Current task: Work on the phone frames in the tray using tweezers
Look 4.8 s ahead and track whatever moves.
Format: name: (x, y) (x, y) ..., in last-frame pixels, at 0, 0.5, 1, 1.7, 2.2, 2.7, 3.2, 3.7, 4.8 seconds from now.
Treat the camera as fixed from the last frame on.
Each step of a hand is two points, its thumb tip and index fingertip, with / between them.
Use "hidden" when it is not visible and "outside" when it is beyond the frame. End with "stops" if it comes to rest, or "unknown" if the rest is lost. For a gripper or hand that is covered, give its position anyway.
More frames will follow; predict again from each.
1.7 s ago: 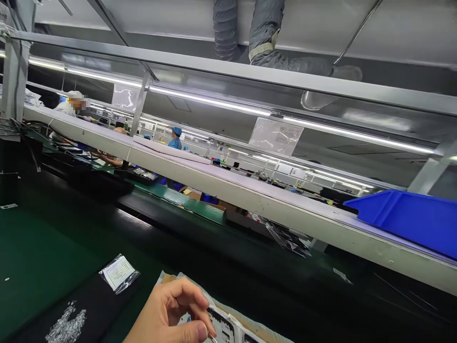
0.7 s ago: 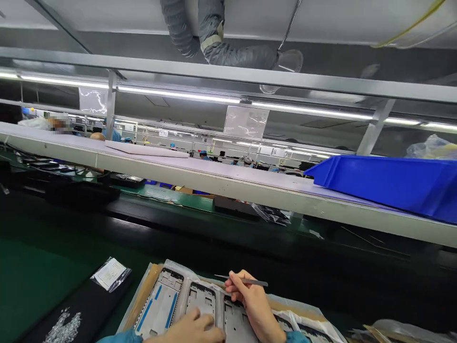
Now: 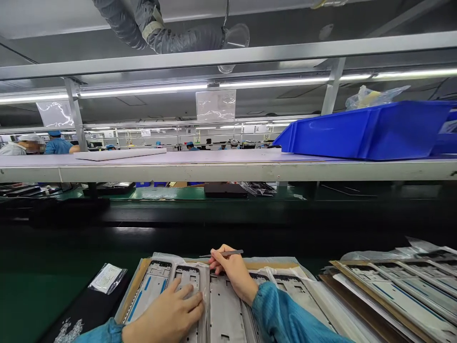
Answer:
metal tweezers: (223, 253) (222, 254) (224, 256) (207, 268) (204, 268) (203, 268) (202, 269) (204, 266) (208, 262)
silver phone frame with blue strips: (186, 303) (171, 302) (183, 312) stops
left hand: (200, 331)/(207, 309) (166, 285)/(177, 288) (176, 278)/(182, 272) (181, 286)/(185, 268) (180, 288)/(185, 274) (178, 288)/(184, 275) (177, 289)/(183, 275) (177, 289)/(183, 274) (173, 289)/(184, 275)
right hand: (211, 248)/(215, 258) (210, 247)/(215, 257) (207, 251)/(212, 260) (187, 268)/(197, 274) (186, 268)/(197, 274) (187, 268)/(196, 274) (187, 269)/(195, 275) (187, 267)/(196, 273) (193, 262)/(200, 268)

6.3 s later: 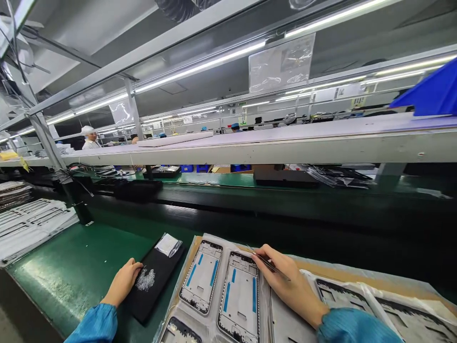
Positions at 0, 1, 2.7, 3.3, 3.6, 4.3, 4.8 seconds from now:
metal tweezers: (270, 264) (260, 296) (345, 300) (332, 252) (329, 251) (329, 250) (324, 253)
silver phone frame with blue strips: (291, 316) (291, 316) (291, 316) (291, 316) (321, 317) (311, 327) (306, 329)
left hand: (138, 267)/(144, 269) (214, 267)/(213, 275) (211, 262)/(219, 254) outside outside (267, 289)/(282, 296) (284, 290)/(280, 271)
right hand: (254, 255)/(259, 266) (246, 293)/(254, 299) (276, 265)/(283, 284) (306, 239)/(309, 249) (305, 239)/(309, 249) (309, 239)/(310, 249) (299, 243)/(305, 252)

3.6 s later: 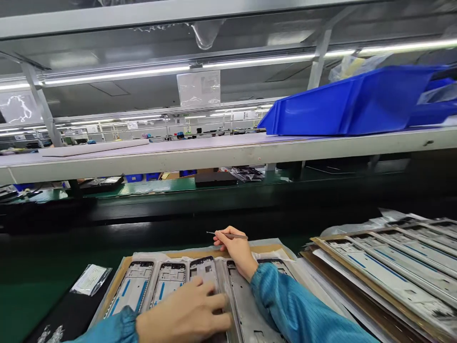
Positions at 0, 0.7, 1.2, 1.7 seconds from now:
metal tweezers: (228, 235) (227, 234) (224, 238) (225, 257)
silver phone frame with blue strips: (206, 297) (210, 308) (199, 299) (199, 299)
left hand: (222, 328)/(221, 324) (184, 287)/(197, 287) (200, 281)/(200, 263) (198, 285)/(201, 265)
right hand: (213, 230)/(219, 237) (214, 230)/(218, 237) (207, 235)/(215, 241) (205, 258)/(216, 264)

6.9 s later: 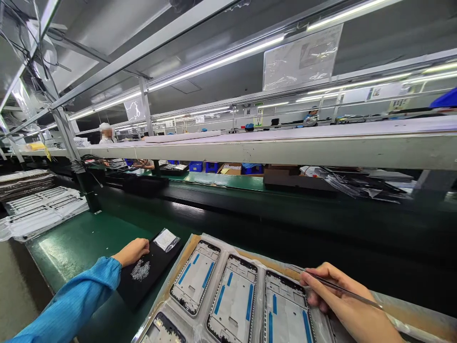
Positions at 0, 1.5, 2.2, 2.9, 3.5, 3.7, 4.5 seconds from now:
metal tweezers: (339, 288) (346, 301) (335, 302) (346, 302) (347, 303) (349, 303) (373, 278)
left hand: (155, 250)/(148, 252) (269, 285)/(280, 269) (268, 286)/(279, 274) (273, 282)/(283, 294) (279, 286)/(285, 296) (278, 284)/(284, 296) outside
right hand: (299, 273)/(304, 284) (310, 287)/(319, 300) (298, 287)/(305, 303) (305, 288)/(311, 301) (307, 287)/(313, 301) (309, 288)/(314, 302) (345, 260)/(344, 273)

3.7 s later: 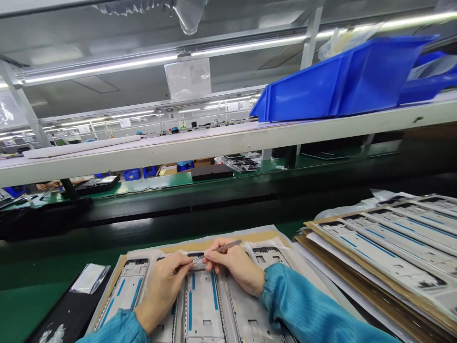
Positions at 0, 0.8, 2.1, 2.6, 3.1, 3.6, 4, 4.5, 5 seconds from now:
metal tweezers: (224, 248) (236, 224) (240, 216) (260, 242) (258, 246) (259, 246) (259, 247) (264, 236) (255, 240)
silver phone frame with blue strips: (246, 303) (240, 270) (250, 296) (237, 292) stops
left hand: (191, 260)/(196, 267) (275, 310)/(267, 302) (215, 279)/(226, 288) (230, 280)/(226, 253) (231, 279)/(229, 256) (231, 277)/(233, 260) (231, 277)/(231, 263) (239, 276)/(233, 262) (161, 285)/(169, 266)
right hand: (203, 252)/(211, 259) (223, 220)/(227, 228) (226, 211)/(229, 218) (239, 246)/(246, 252) (236, 249)/(244, 255) (238, 250)/(244, 255) (239, 249)/(246, 256) (246, 232)/(254, 238) (245, 237)/(247, 243)

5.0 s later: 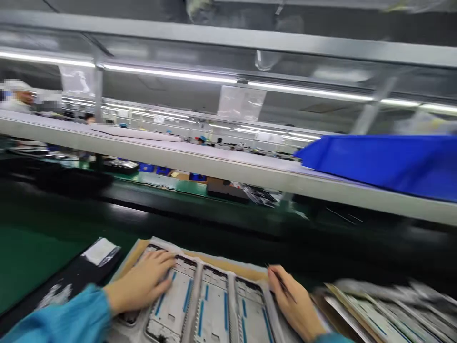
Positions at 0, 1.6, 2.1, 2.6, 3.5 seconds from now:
metal tweezers: (281, 284) hidden (204, 246) (193, 260) hidden
left hand: (178, 284)/(186, 269) (170, 287)/(175, 256) (69, 270)/(72, 271) (92, 269)/(88, 267) (130, 232)/(135, 236)

